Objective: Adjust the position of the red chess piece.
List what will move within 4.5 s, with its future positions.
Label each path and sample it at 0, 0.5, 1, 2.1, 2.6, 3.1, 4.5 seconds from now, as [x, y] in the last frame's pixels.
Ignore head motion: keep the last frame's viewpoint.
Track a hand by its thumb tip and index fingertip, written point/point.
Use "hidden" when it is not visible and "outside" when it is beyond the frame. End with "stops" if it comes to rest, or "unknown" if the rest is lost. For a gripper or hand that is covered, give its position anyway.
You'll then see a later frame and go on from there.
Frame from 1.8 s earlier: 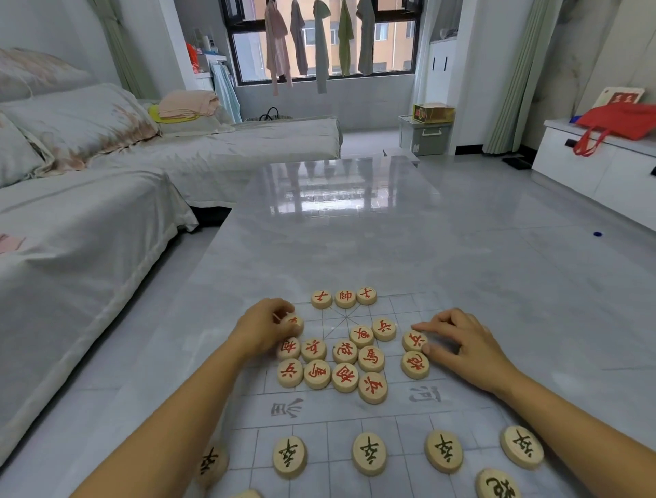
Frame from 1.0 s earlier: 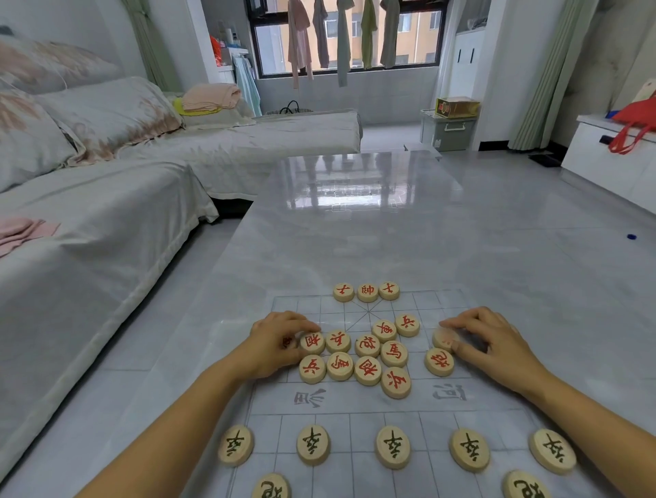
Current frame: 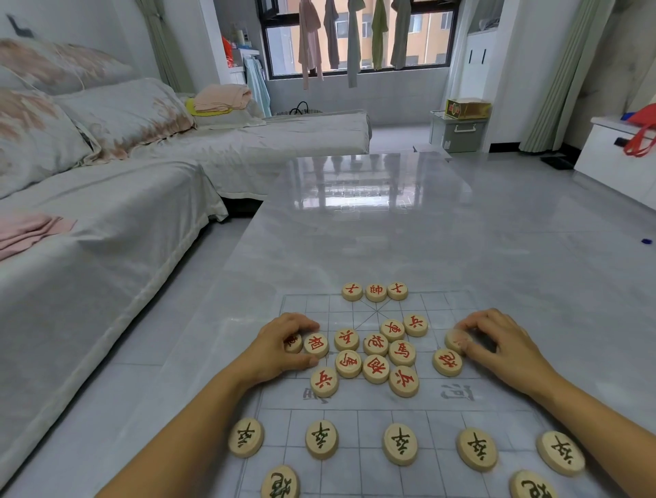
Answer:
red elephant chess piece: [316, 344] [314, 343] [314, 343] [315, 343] [314, 339] [317, 291] [329, 290]
red elephant chess piece: [376, 369] [376, 369] [376, 369] [377, 370] [427, 295] [422, 291] [420, 288]
red soldier chess piece: [457, 340] [459, 342] [468, 350] stops
left hand: [322, 360]/[321, 327] [319, 357]/[311, 336] [321, 356]/[310, 336] [320, 357]/[317, 336] [323, 352]/[316, 330] [323, 294]/[317, 283] [333, 294]/[323, 278]
right hand: [456, 343]/[453, 334] [458, 365]/[443, 329] [457, 377]/[441, 343] [367, 371]/[364, 347] [416, 301]/[425, 284] [417, 297]/[423, 279] [420, 294]/[422, 271]

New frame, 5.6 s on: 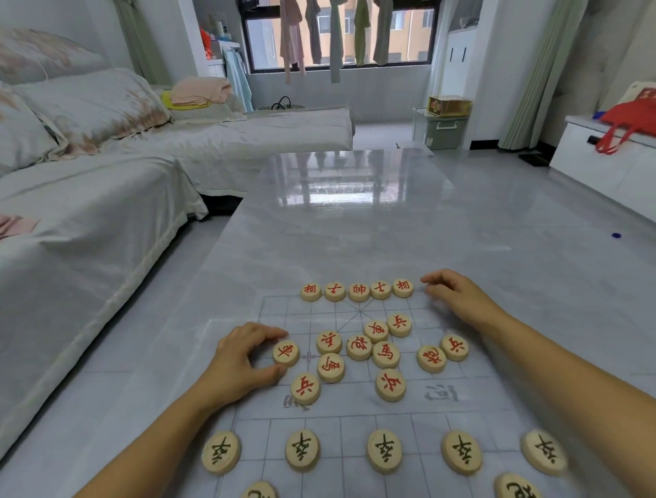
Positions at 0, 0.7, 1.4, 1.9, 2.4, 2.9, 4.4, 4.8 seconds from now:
red horse chess piece: [331, 367] [331, 367] [331, 367] [331, 367] [332, 367] [278, 326] [289, 327] [289, 327]
left hand: [288, 369]/[292, 329] [290, 368]/[295, 336] [293, 370]/[289, 346] [299, 375]/[293, 342] [332, 367]/[341, 337] [290, 325]/[277, 313] [291, 332]/[288, 310] [290, 331]/[288, 310]
right hand: [430, 286]/[419, 281] [453, 371]/[443, 337] [456, 376]/[440, 344] [457, 380]/[435, 337] [462, 374]/[449, 344] [459, 371]/[451, 347] [379, 396]/[385, 372] [371, 357]/[383, 339]

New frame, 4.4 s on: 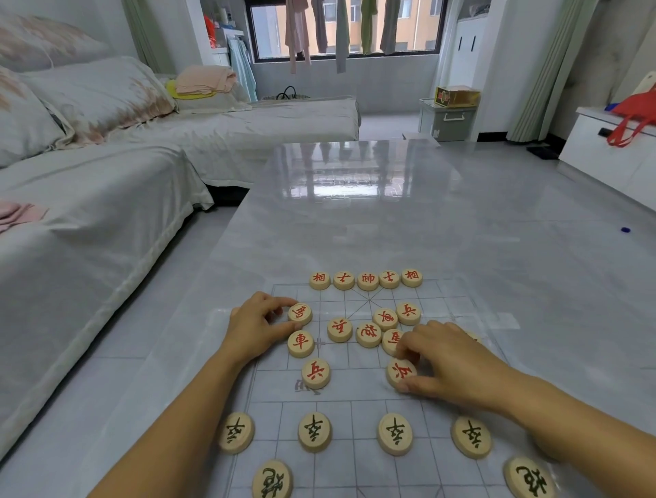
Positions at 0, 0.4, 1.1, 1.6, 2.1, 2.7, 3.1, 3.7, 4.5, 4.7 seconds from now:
red chariot chess piece: [300, 343] [300, 343] [300, 343] [300, 343] [300, 343] [300, 343] [309, 346] [310, 338] [299, 328] [300, 328]
red horse chess piece: [299, 314] [300, 314] [297, 311] [297, 280] stops
red horse chess piece: [394, 341] [396, 340] [437, 276] stops
red chariot chess piece: [384, 318] [384, 318] [384, 318] [384, 318] [384, 318] [384, 318] [384, 318] [384, 318] [480, 309] [482, 309]
left hand: [301, 319]/[298, 297] [301, 318]/[298, 297] [300, 317]/[296, 296] [302, 278]/[288, 272] [301, 277]/[288, 270] [294, 294]/[288, 283] [304, 358]/[312, 325] [313, 356]/[313, 312] [298, 336]/[303, 312] [307, 343]/[304, 311]
right hand: [389, 381]/[395, 359] [381, 344]/[393, 327] [429, 281]/[438, 264] [433, 280]/[439, 270] [433, 280]/[440, 272] [441, 273]/[448, 258] [458, 268]/[453, 263] [456, 267]/[445, 268] [487, 320]/[463, 295] [465, 317]/[480, 297]

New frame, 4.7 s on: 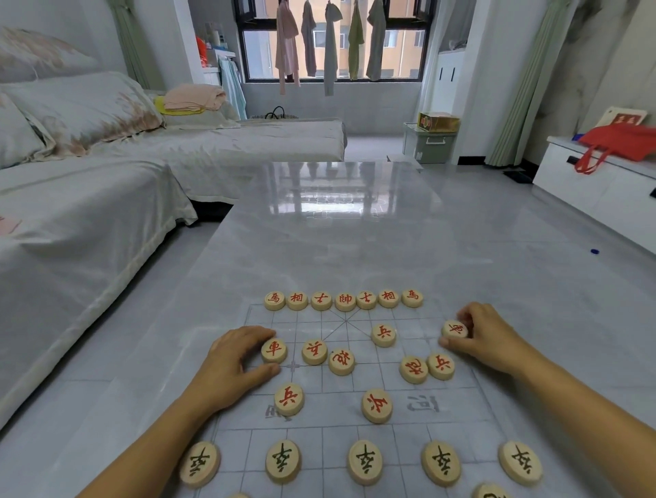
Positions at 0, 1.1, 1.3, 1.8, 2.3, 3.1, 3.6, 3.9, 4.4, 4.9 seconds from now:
red chariot chess piece: [274, 350] [242, 317] [247, 303] stops
red chariot chess piece: [455, 331] [438, 297] stops
red cannon chess piece: [341, 361] [341, 361] [341, 361] [341, 361] [341, 361] [341, 361] [341, 361] [347, 361] [251, 336] [287, 338]
red cannon chess piece: [413, 369] [413, 369] [413, 369] [413, 369] [413, 369] [413, 369] [413, 369] [424, 353] [433, 330] [431, 331]
red soldier chess piece: [315, 351] [315, 351] [315, 351] [315, 351] [315, 351] [275, 357] [277, 366] [278, 371] [280, 380] [280, 380]
left hand: [280, 366]/[279, 333] [243, 316]/[238, 299] [248, 302]/[244, 287] [251, 300]/[244, 285] [246, 299]/[222, 277] [284, 370]/[291, 338] [309, 379]/[313, 359] [351, 366]/[361, 338] [255, 345]/[252, 318] [292, 342]/[284, 321]
right hand: [439, 338]/[453, 319] [432, 303]/[442, 288] [437, 305]/[441, 291] [435, 304]/[441, 293] [438, 294]/[448, 282] [452, 290]/[453, 284] [410, 386]/[394, 349] [416, 360]/[420, 342] [424, 333]/[430, 318] [426, 340]/[429, 322]

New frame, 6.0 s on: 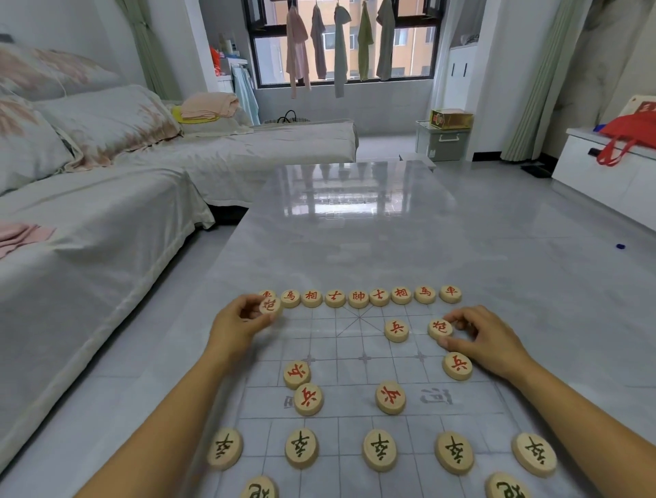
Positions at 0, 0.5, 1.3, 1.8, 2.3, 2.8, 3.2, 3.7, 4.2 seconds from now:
red cannon chess piece: [270, 306] [276, 337] [285, 333] stops
red soldier chess piece: [296, 374] [296, 374] [296, 374] [296, 374] [296, 374] [298, 372] [253, 373] [251, 359] [253, 354]
red soldier chess piece: [397, 330] [397, 330] [397, 330] [397, 330] [394, 329] [360, 350] [332, 360] [313, 360] [308, 358]
left hand: [276, 313]/[270, 300] [280, 340]/[276, 320] [291, 335]/[283, 315] [293, 338]/[280, 314] [289, 336]/[277, 316] [298, 382]/[307, 352] [229, 382]/[253, 354] [254, 360]/[253, 342] [256, 359]/[252, 339]
right hand: [437, 341]/[443, 321] [438, 338]/[440, 320] [437, 337]/[441, 321] [437, 336]/[442, 316] [383, 325]/[393, 316] [353, 351]/[351, 330] [326, 361]/[321, 336] [313, 366]/[311, 335] [302, 367]/[308, 340]

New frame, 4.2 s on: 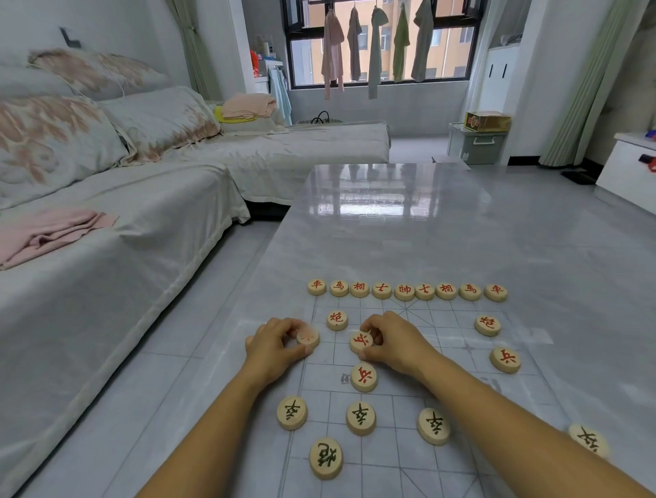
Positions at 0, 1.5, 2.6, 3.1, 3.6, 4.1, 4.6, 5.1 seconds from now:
red soldier chess piece: [364, 377] [364, 377] [364, 377] [381, 374] [414, 344] [418, 344] [415, 343] hidden
red soldier chess piece: hidden hidden [441, 379] [447, 369] [448, 345] [466, 349] [476, 348] [480, 349]
left hand: [311, 340]/[307, 322] [312, 340]/[306, 325] [334, 342]/[331, 331] [388, 378]/[379, 353] [422, 346]/[406, 332] [412, 345]/[423, 322] [419, 343]/[411, 325] [477, 353]/[462, 327]
right hand: [355, 350]/[359, 327] [358, 344]/[354, 318] [429, 392]/[426, 358] [439, 374]/[448, 343] [445, 341]/[441, 319] [466, 343]/[455, 321] [468, 350]/[467, 322] [502, 361]/[496, 334]

